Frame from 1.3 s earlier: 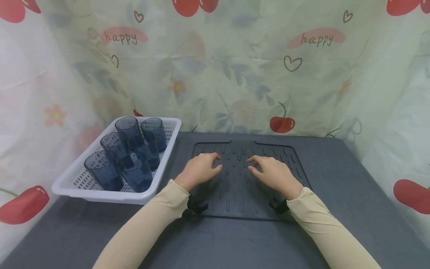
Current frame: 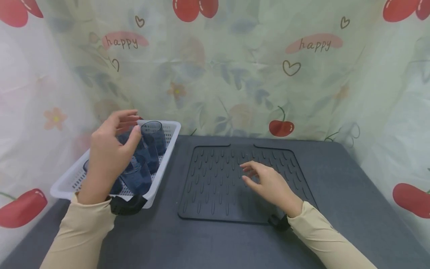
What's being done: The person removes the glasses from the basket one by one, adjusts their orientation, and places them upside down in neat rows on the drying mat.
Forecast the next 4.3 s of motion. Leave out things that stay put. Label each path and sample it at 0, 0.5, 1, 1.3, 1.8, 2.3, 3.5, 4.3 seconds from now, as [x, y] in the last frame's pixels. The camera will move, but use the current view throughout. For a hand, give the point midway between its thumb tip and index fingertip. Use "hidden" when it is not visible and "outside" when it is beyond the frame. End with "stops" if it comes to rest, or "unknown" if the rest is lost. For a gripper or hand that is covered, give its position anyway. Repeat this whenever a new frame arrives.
translucent blue drinking glass: [114, 185] [114, 185] [114, 185] [114, 185] [114, 185] [107, 179] [111, 177] [115, 173]
left hand: [140, 119] [114, 126] [103, 142] [102, 145] [107, 151] [110, 155] [110, 159] [110, 162]

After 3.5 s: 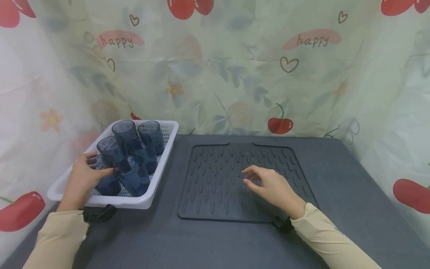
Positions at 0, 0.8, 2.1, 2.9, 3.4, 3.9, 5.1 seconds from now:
translucent blue drinking glass: [105, 179] [107, 175] [83, 153] hidden [152, 136] [178, 143] [219, 161]
left hand: [108, 160] [107, 163] [84, 137] [108, 123] [144, 128] [169, 132] [209, 150]
right hand: [242, 176] [244, 176] [243, 175] [244, 176] [243, 175] [243, 165] [236, 164]

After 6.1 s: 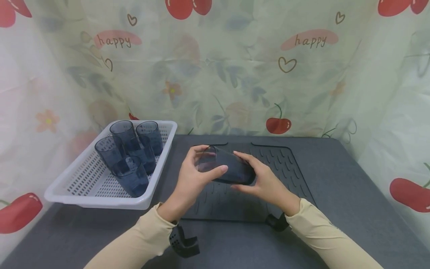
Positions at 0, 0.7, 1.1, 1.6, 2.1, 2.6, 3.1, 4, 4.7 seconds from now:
translucent blue drinking glass: [226, 166] [230, 168] [232, 171] [234, 172] [234, 175] [234, 174] [244, 166] [270, 134] [282, 138]
left hand: [217, 155] [218, 160] [218, 169] [223, 176] [227, 180] [217, 185] [210, 190] [207, 190] [206, 192]
right hand: [233, 169] [237, 170] [243, 168] [243, 164] [237, 164] [237, 162] [245, 154] [270, 122] [281, 124]

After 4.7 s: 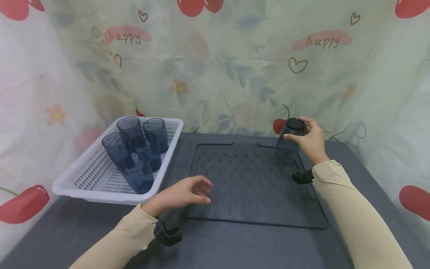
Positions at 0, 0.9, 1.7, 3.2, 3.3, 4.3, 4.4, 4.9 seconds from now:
translucent blue drinking glass: [290, 140] [289, 148] stops
left hand: [212, 191] [211, 191] [213, 191] [151, 140] [143, 138] [131, 149] [131, 150] [134, 153]
right hand: [290, 125] [289, 133] [290, 136] stops

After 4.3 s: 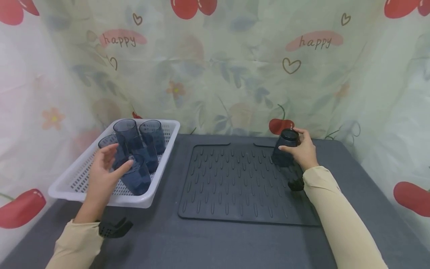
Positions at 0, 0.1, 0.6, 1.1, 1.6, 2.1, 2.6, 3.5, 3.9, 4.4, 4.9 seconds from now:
left hand: [127, 151] [128, 152] [131, 155] [135, 157] [137, 159] [139, 161] stops

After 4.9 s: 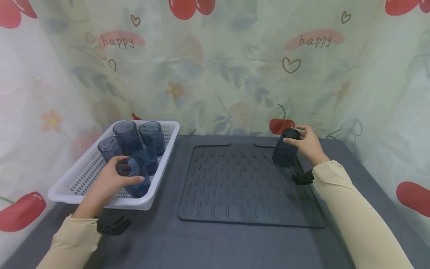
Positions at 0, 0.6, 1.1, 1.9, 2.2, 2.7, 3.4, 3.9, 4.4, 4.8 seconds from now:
translucent blue drinking glass: [134, 177] [128, 171] [122, 153] [158, 147] [173, 149] [199, 153] [218, 152] [221, 156] [223, 158] [226, 160]
left hand: [139, 165] [132, 158] [121, 143] [144, 142] [159, 146] [185, 148] [203, 147] [207, 150] [209, 152] [212, 154]
right hand: [287, 131] [295, 121] [299, 118] [292, 119] [283, 126] [263, 138] [243, 154] [237, 157] [235, 160] [238, 162]

